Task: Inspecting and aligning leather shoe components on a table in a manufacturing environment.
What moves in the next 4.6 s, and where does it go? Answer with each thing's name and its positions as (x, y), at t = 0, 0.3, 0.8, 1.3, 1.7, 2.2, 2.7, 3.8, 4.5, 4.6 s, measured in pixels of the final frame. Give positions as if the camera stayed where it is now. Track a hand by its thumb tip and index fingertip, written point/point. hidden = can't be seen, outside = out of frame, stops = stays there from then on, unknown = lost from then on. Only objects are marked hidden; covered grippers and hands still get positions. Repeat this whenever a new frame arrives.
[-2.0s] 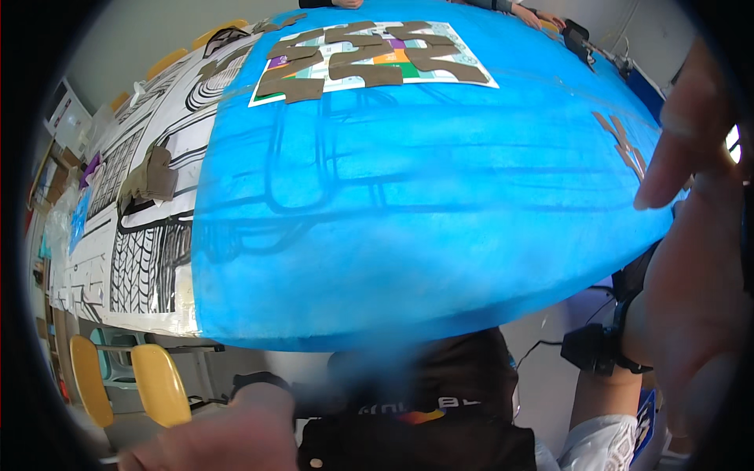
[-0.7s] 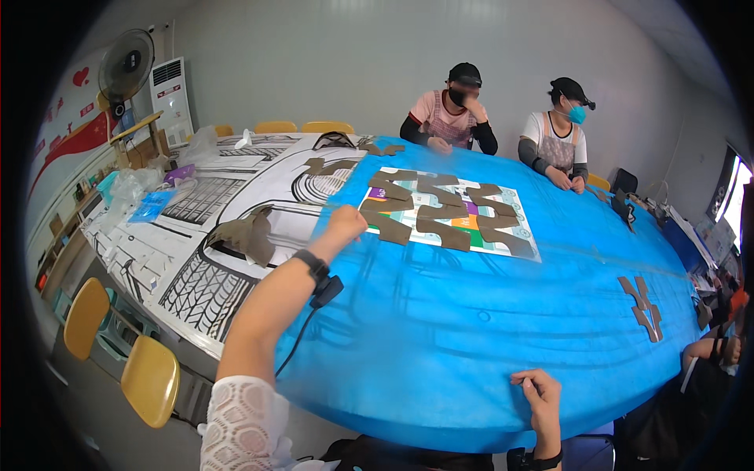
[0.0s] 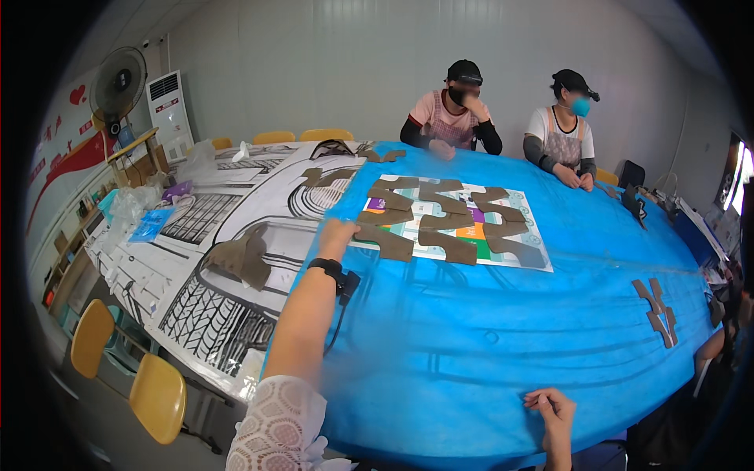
brown V-shaped leather shoe piece with white lining: (382, 231) (369, 232) (372, 291) (421, 412) (424, 420) (423, 420) (414, 415) (413, 416) (413, 412) (415, 409)
left hand: (354, 229)/(346, 231) (347, 226)/(347, 226) (341, 274)/(330, 272) (401, 373)/(392, 368) (399, 378)/(391, 374) (399, 379)/(393, 375) (392, 378)/(383, 378) (387, 383)/(380, 380) (390, 394)/(385, 384) (389, 389)/(384, 381)
right hand: (540, 393)/(529, 397) (542, 390)/(531, 395) (535, 395)/(527, 394) (482, 422)/(465, 420) (497, 421)/(465, 424) (501, 419)/(466, 424) (479, 438)/(462, 408) (481, 437)/(469, 412) (463, 427)/(467, 427) (465, 429)/(469, 427)

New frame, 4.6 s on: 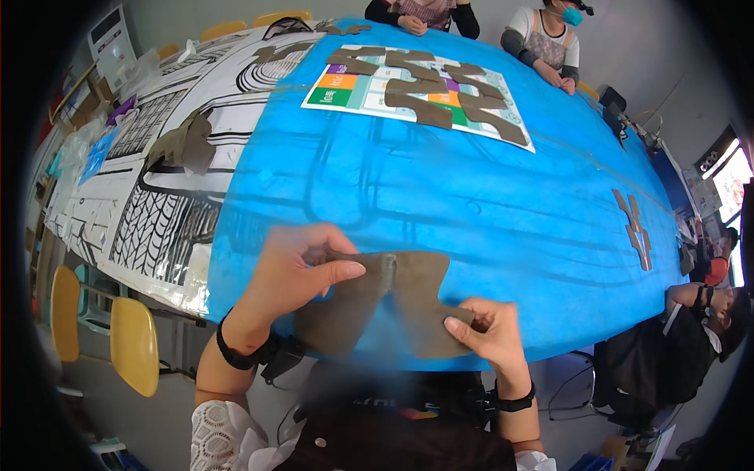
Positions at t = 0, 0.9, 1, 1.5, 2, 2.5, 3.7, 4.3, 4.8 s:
brown V-shaped leather shoe piece with white lining: (389, 298) (486, 309) (486, 302) (467, 301) (443, 299) (441, 301) (444, 301) (447, 305) (441, 309)
left hand: (357, 272)/(350, 261) (407, 338)/(415, 341) (405, 339)/(413, 341) (411, 343)/(417, 345) (403, 346)/(407, 343) (402, 348)/(408, 346) (406, 352)/(410, 349) (406, 355)/(406, 358) (400, 354)/(403, 356)
right hand: (448, 323)/(451, 321) (569, 308)/(581, 324) (565, 309)/(581, 321) (540, 310)/(549, 295) (510, 304)/(513, 310) (514, 306)/(509, 285) (515, 312)/(504, 293) (515, 314)/(505, 299) (513, 318)/(508, 311)

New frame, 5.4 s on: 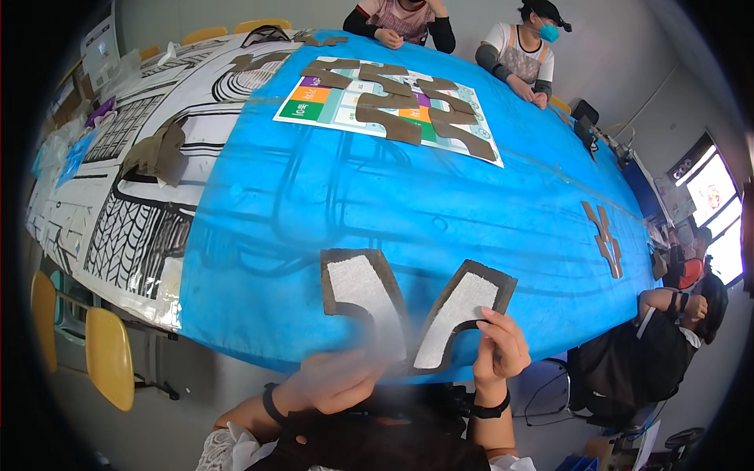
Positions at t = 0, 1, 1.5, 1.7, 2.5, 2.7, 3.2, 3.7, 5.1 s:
left hand: (371, 366)/(374, 369) (364, 370)/(369, 374) (365, 368)/(371, 376) (364, 369)/(372, 377) (361, 373)/(370, 382) (360, 374)/(369, 382) (360, 375)/(367, 383) (367, 374)/(367, 385) (369, 379)/(365, 390)
right hand: (488, 328)/(482, 323) (492, 335)/(488, 325) (490, 338)/(491, 341) (492, 338)/(493, 343) (489, 339)/(485, 320) (488, 336)/(481, 321) (489, 342)/(486, 323) (491, 348)/(493, 321) (492, 349)/(490, 324)

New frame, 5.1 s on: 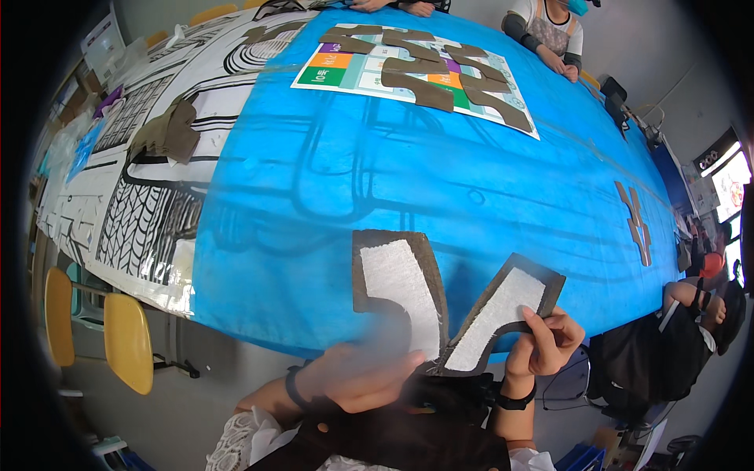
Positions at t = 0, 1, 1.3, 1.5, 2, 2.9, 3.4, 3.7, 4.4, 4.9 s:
brown V-shaped leather shoe piece with white lining: (449, 313) (443, 313) (442, 312) (441, 311) (440, 304) (380, 327) (373, 329) stops
left hand: (394, 365)/(390, 378) (391, 360)/(390, 372) (392, 357)/(393, 370) (389, 358)/(392, 370) (377, 350)/(377, 357) (352, 294)/(344, 294) (346, 284)/(336, 298) (350, 295)/(336, 297) (347, 284)/(333, 295) (344, 282)/(334, 296)
right hand: (524, 334)/(525, 309) (523, 332)/(524, 304) (524, 332)/(524, 303) (524, 332)/(523, 304) (525, 326)/(522, 307) (414, 415)/(401, 390) (383, 394)/(371, 357) (378, 383)/(366, 345) (378, 382)/(360, 352) (383, 380)/(366, 350)

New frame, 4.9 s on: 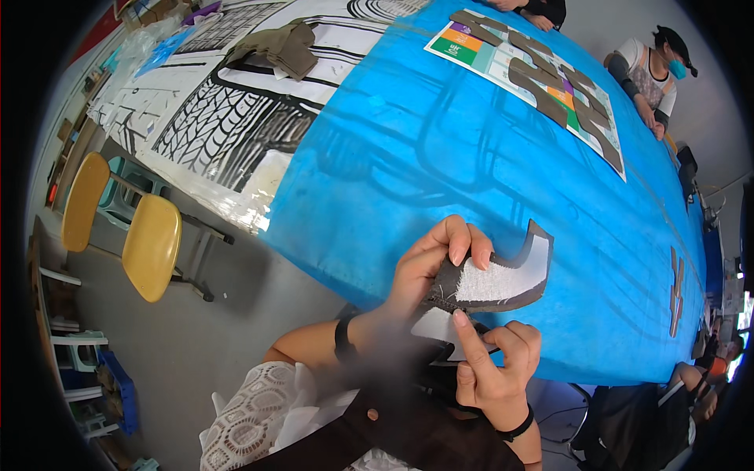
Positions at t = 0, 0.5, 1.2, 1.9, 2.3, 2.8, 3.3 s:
right hand: (457, 358)/(454, 322) (458, 358)/(457, 321) (454, 353)/(444, 319) (452, 345)/(437, 311) (462, 346)/(446, 315) (471, 348)/(455, 317) (472, 350)/(461, 320)

